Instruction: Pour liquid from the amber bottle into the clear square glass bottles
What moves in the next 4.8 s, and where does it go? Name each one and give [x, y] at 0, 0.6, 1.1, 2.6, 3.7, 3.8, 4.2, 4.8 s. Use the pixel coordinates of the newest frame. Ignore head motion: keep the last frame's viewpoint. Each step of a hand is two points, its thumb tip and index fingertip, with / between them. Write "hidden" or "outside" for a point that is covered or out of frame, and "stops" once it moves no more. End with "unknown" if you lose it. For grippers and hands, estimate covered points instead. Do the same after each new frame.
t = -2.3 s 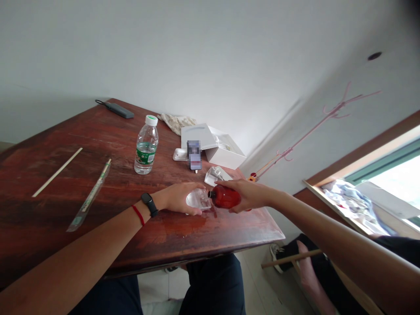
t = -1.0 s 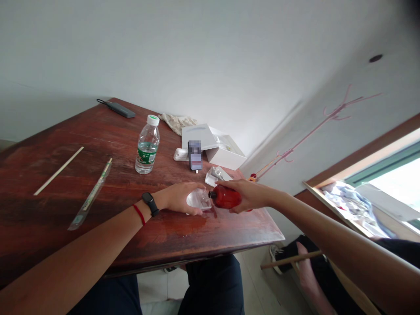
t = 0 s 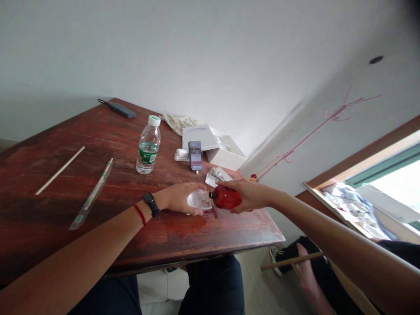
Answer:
amber bottle: [228, 198] [228, 198] [228, 198] [227, 197] [223, 197] [222, 196] [221, 195] [224, 180]
left hand: [201, 216]/[210, 190] [202, 216]/[210, 190] [202, 216]/[211, 190] [201, 215]/[210, 189] [201, 213]/[207, 188] [201, 213]/[208, 188] [198, 212]/[204, 187] [192, 212]/[197, 178]
right hand: [234, 212]/[216, 187] [235, 211]/[216, 187] [234, 211]/[216, 186] [234, 211]/[216, 186] [228, 210]/[213, 184] [228, 209]/[213, 184] [222, 211]/[213, 181] [220, 188]/[223, 165]

